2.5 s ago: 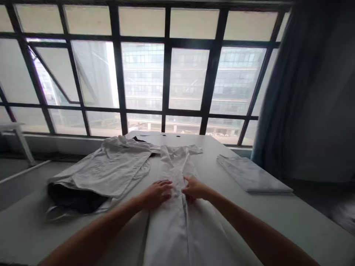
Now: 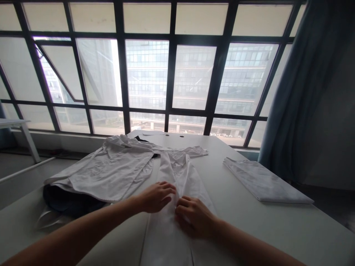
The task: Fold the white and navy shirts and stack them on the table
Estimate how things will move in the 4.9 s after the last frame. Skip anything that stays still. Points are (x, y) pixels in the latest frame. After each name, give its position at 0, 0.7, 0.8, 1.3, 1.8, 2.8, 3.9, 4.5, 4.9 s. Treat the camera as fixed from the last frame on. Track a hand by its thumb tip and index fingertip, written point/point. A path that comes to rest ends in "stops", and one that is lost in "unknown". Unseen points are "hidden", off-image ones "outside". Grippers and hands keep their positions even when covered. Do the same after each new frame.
white shirt: (179, 207) (179, 198) (180, 198) (183, 194) (183, 193) (184, 196) (178, 193) (180, 198) (181, 195)
left hand: (173, 200)/(178, 197) (170, 161)/(167, 156) (170, 159)/(168, 154) (190, 161)/(188, 163) unknown
right hand: (178, 219)/(179, 221) (175, 223)/(178, 220) (174, 223)/(178, 219) (172, 225)/(177, 217) (173, 222)/(178, 215) (171, 225)/(175, 215) (171, 223)/(172, 213) (172, 219)/(169, 203) (173, 216)/(169, 200)

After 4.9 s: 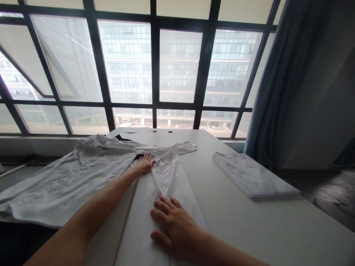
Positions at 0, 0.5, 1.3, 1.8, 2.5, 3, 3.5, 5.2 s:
white shirt: (165, 203) (163, 216) (163, 211) (163, 202) (167, 205) (166, 219) (166, 224) (166, 215)
left hand: (155, 161)/(154, 156) (166, 200)/(163, 201) (161, 170)/(160, 161) (156, 153)/(149, 148) (185, 166)/(179, 159) (154, 176)/(160, 170) (122, 234)/(142, 213) (134, 213)/(128, 224)
right hand: (150, 238)/(148, 215) (159, 219)/(158, 221) (150, 250)/(145, 230) (150, 251)/(146, 229) (149, 251)/(147, 233) (185, 202)/(177, 196) (200, 218)/(185, 192) (204, 228)/(214, 231)

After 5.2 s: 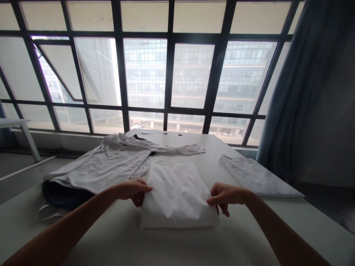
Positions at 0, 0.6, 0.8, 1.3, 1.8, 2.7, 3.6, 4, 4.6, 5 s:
white shirt: (177, 194) (177, 195) (177, 197) (175, 196) (174, 197) (176, 196) (176, 194) (186, 197) (198, 199) (204, 200)
left hand: (154, 190)/(148, 199) (150, 212)/(130, 215) (150, 222)/(130, 223) (180, 213)/(183, 194) (169, 215)/(171, 192) (164, 175)/(163, 167) (159, 185)/(159, 175) (166, 193)/(163, 193) (161, 187)/(159, 178) (163, 194)/(165, 186)
right hand: (207, 203)/(216, 210) (212, 219)/(225, 223) (212, 233)/(225, 226) (174, 194)/(173, 182) (181, 204)/(182, 186) (181, 173)/(184, 167) (188, 186)/(191, 176) (199, 174)/(204, 174) unknown

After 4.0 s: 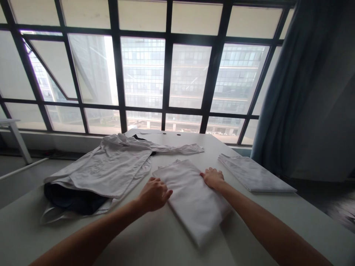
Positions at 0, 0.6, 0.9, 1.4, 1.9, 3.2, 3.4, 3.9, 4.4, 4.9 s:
white shirt: (190, 195) (201, 196) (205, 196) (243, 165) (259, 177) stops
white button-up shirt: (107, 166) (107, 166) (107, 166) (107, 166) (107, 166) (109, 163) (109, 161) (135, 184) (141, 190) (150, 190)
left hand: (172, 192)/(167, 192) (165, 186)/(163, 177) (168, 192)/(169, 185) (168, 192)/(169, 184) (168, 191)/(169, 184) (132, 171)/(130, 173) (133, 161)/(133, 162) (169, 230)/(167, 228) (160, 199)/(156, 211) (142, 174)/(140, 176)

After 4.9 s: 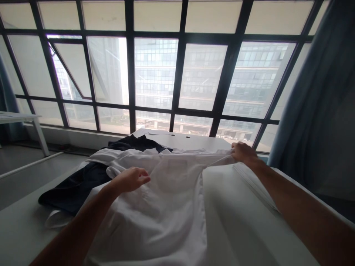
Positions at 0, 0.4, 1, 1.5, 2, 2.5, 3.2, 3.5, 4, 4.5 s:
white button-up shirt: (158, 196) (197, 198) (198, 207) (199, 215) (202, 224) (198, 215) (198, 217) stops
left hand: (151, 179)/(149, 180) (157, 212)/(163, 198) (149, 208)/(147, 204) (165, 205)/(167, 195) (179, 216)/(175, 209) (191, 194)/(187, 195) unknown
right hand: (233, 153)/(231, 151) (252, 152)/(256, 148) (213, 193)/(213, 182) (218, 205)/(216, 189) (212, 202)/(217, 202) (193, 189)/(199, 193) (194, 187)/(196, 192) (196, 189)/(196, 194) (195, 191)/(195, 193) (192, 191)/(195, 193)

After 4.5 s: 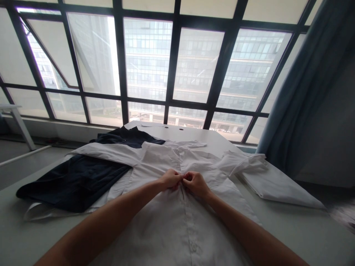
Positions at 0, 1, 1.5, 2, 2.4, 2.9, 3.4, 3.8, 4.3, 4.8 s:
white button-up shirt: (185, 204) (189, 209) (185, 201) (186, 201) (185, 201) (185, 202) (185, 202) (186, 202) (183, 193) (183, 192)
left hand: (187, 174)/(181, 182) (183, 191)/(180, 178) (178, 174)/(178, 176) (183, 175)/(183, 173) (183, 171)/(179, 174) (186, 172)/(181, 176) (185, 169)/(181, 174) (181, 171)/(179, 167) (172, 148)/(174, 144) (174, 152)/(176, 154)
right hand: (181, 179)/(183, 181) (188, 183)/(189, 185) (179, 173)/(182, 176) (183, 173)/(184, 175) (184, 173)/(185, 175) (184, 173)/(183, 174) (183, 171)/(183, 174) (183, 170)/(183, 173) (189, 149)/(187, 150) (187, 154)/(184, 153)

